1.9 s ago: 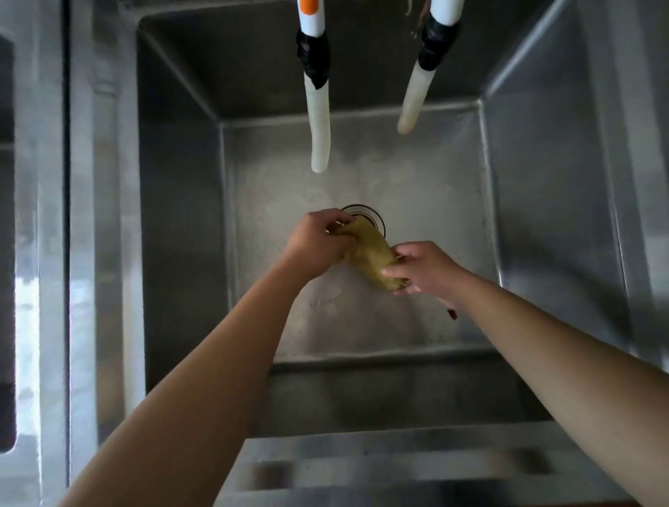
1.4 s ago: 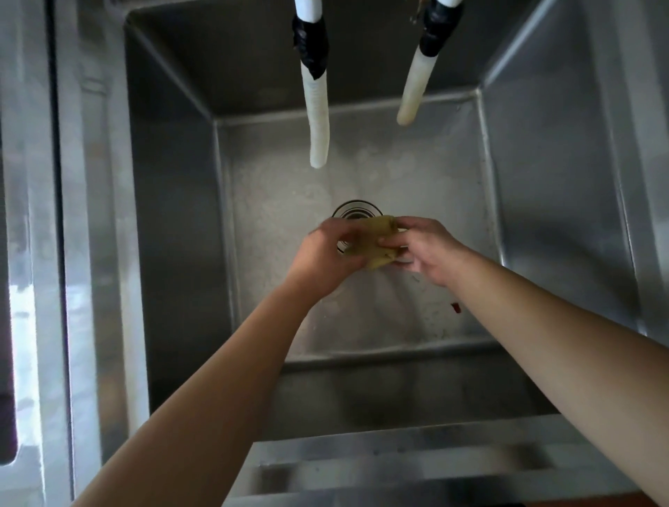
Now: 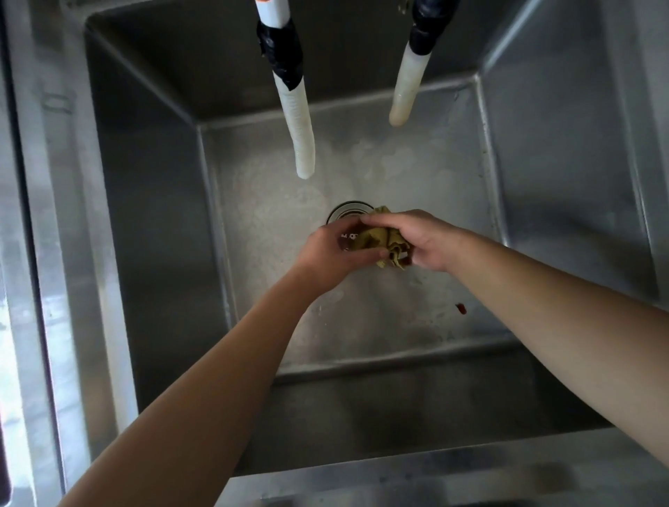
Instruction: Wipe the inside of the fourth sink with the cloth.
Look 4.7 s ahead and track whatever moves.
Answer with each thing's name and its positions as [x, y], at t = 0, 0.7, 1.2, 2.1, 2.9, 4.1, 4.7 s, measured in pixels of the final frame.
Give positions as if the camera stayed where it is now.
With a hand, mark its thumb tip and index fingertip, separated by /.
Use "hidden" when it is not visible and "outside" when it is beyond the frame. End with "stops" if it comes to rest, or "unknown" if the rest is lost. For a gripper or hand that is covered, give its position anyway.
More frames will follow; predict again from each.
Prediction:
olive-yellow cleaning cloth: [380, 240] [364, 242] [363, 220] [354, 223] [370, 236] [371, 147] [407, 95]
left hand: [387, 252]/[380, 224] [340, 238]/[342, 232] [319, 250]/[327, 192] [368, 247]/[347, 238] [363, 214]/[363, 217] [294, 298]/[255, 259] [291, 294]/[256, 256]
right hand: [356, 220]/[360, 231] [377, 254]/[354, 245] [349, 231]/[357, 240] [369, 221]/[365, 219] [377, 241]/[376, 238] [378, 165]/[375, 150] [402, 123]/[408, 105]

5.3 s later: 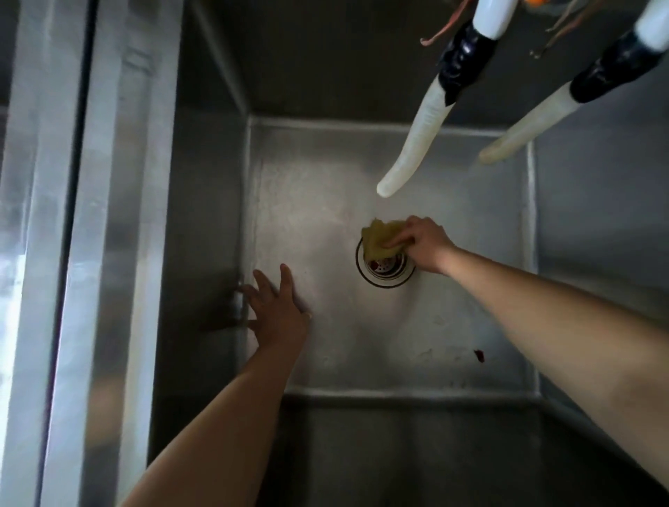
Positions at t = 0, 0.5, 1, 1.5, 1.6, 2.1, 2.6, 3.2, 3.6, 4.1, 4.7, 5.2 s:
olive-yellow cleaning cloth: [383, 238] [531, 233] [406, 238] [324, 222] [309, 256] [393, 246] [513, 368] [451, 341] [510, 281] [436, 324] [450, 294] [439, 352]
right hand: [406, 248]/[383, 244] [533, 268]/[536, 246] [396, 261]/[401, 238] [346, 230]/[332, 222] [327, 261]/[313, 261] [406, 261]/[401, 260] [506, 378]/[519, 365] [464, 348]/[445, 332] [534, 300]/[524, 285] [437, 305]/[434, 302] [446, 302]/[443, 287] [422, 360]/[442, 346]

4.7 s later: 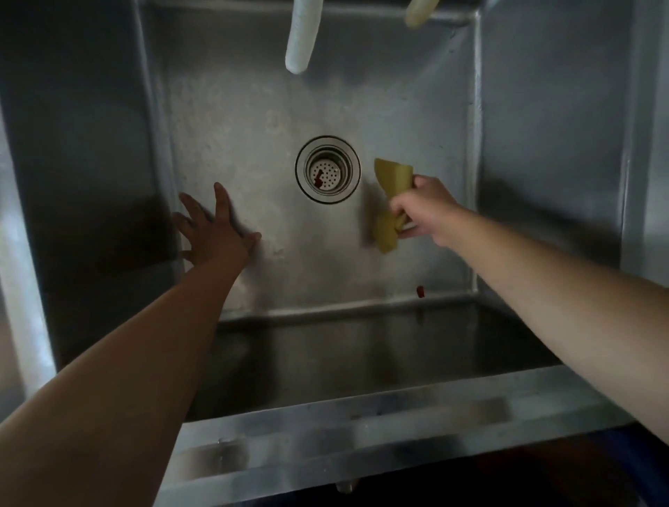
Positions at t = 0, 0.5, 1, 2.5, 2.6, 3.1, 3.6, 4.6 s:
olive-yellow cleaning cloth: [392, 201] [388, 264] [322, 218] [217, 237] [203, 277] [269, 289] [302, 292] [268, 274]
left hand: [259, 235]/[219, 183] [261, 233]/[218, 182] [260, 232]/[218, 183] [138, 316]/[167, 265] [150, 318]/[175, 263] [260, 306]/[261, 298] [303, 301]/[310, 272] [267, 280]/[256, 272]
right hand: [389, 209]/[385, 194] [371, 272]/[391, 259] [318, 191]/[317, 204] [235, 252]/[219, 234] [218, 307]/[205, 289] [374, 229]/[367, 179] [420, 276]/[432, 198] [418, 271]/[433, 198]

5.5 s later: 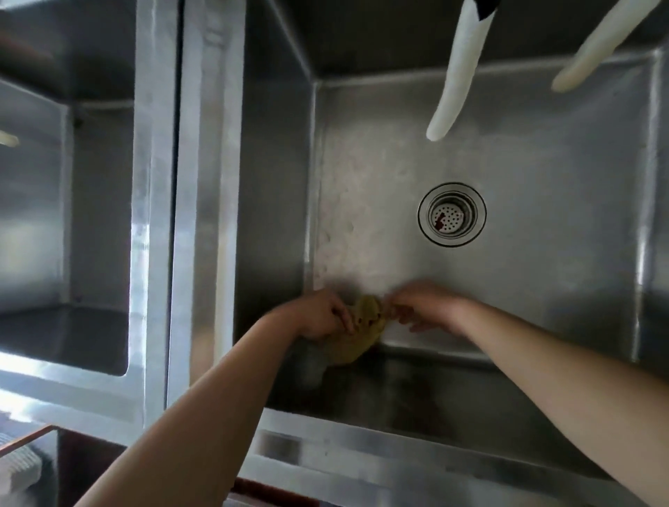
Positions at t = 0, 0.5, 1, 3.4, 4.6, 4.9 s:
olive-yellow cleaning cloth: [356, 329] [326, 305] [332, 252] [393, 98] [534, 279] [529, 271]
left hand: [340, 330]/[357, 332] [336, 313]/[327, 303] [352, 256]/[326, 240] [401, 130]/[391, 106] [515, 301]/[540, 268] [522, 281]/[540, 258]
right hand: [383, 299]/[388, 310] [415, 262]/[449, 212] [449, 293]/[512, 233] [499, 280]/[518, 234] outside outside

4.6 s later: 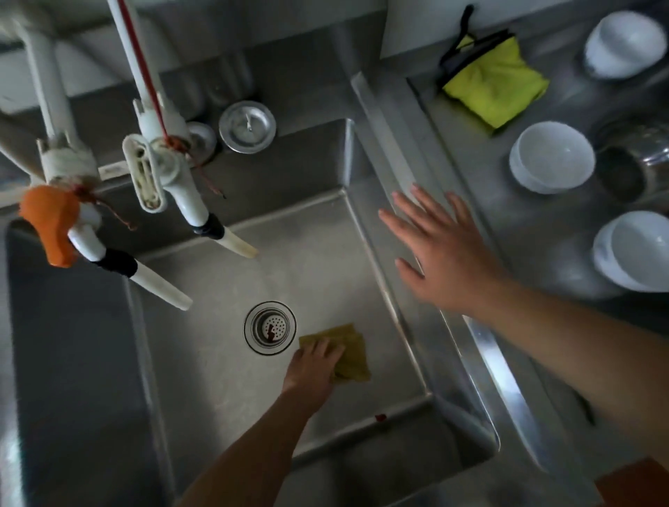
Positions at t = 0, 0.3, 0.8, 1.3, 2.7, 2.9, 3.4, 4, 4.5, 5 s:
olive-yellow cleaning cloth: [340, 352] [339, 346] [310, 209] [340, 228] [343, 319] [333, 356] [275, 405] [235, 446] [266, 410] [182, 352]
left hand: [333, 376]/[341, 342] [335, 357]/[343, 332] [316, 216]/[304, 210] [356, 250]/[353, 222] [340, 351]/[354, 335] [324, 395]/[345, 373] [262, 428]/[281, 411] [246, 458]/[242, 430] outside outside
right hand: [399, 263]/[386, 214] [404, 255]/[407, 206] [409, 241]/[406, 202] [410, 245]/[407, 204] [410, 247]/[409, 202] [410, 247]/[408, 202] [410, 249]/[407, 204] [264, 421]/[274, 392] [259, 416]/[265, 412] [187, 386]/[189, 366]

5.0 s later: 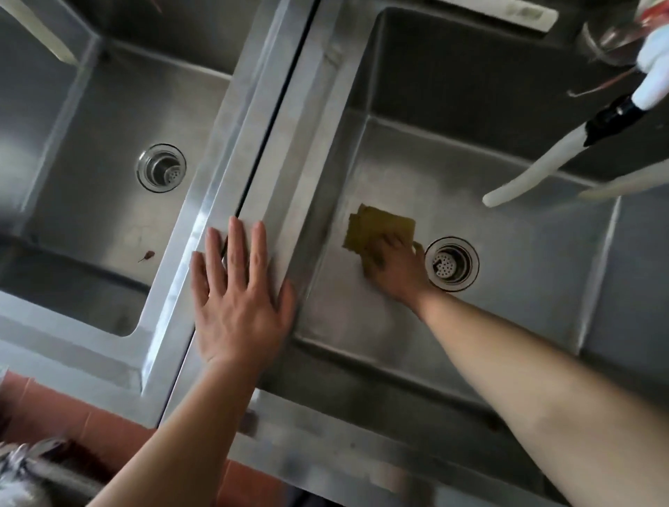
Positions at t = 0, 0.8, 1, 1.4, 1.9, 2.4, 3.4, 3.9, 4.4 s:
olive-yellow cleaning cloth: [378, 231] [367, 344] [339, 304] [333, 330] [451, 278] [488, 298] [494, 237] [440, 262] [528, 343]
left hand: [286, 278]/[252, 227] [285, 276]/[252, 227] [286, 274]/[252, 226] [285, 277]/[253, 227] [285, 276]/[253, 226] [293, 278]/[264, 227] [388, 330]/[382, 280] [374, 326]/[383, 281] [477, 347]/[469, 307]
right hand: [369, 262]/[371, 246] [368, 359]/[366, 357] [354, 302]/[336, 295] [341, 353]/[326, 347] [473, 288]/[448, 274] [476, 315]/[493, 299] [507, 242]/[496, 219] [450, 267]/[439, 256] [546, 360]/[532, 316]

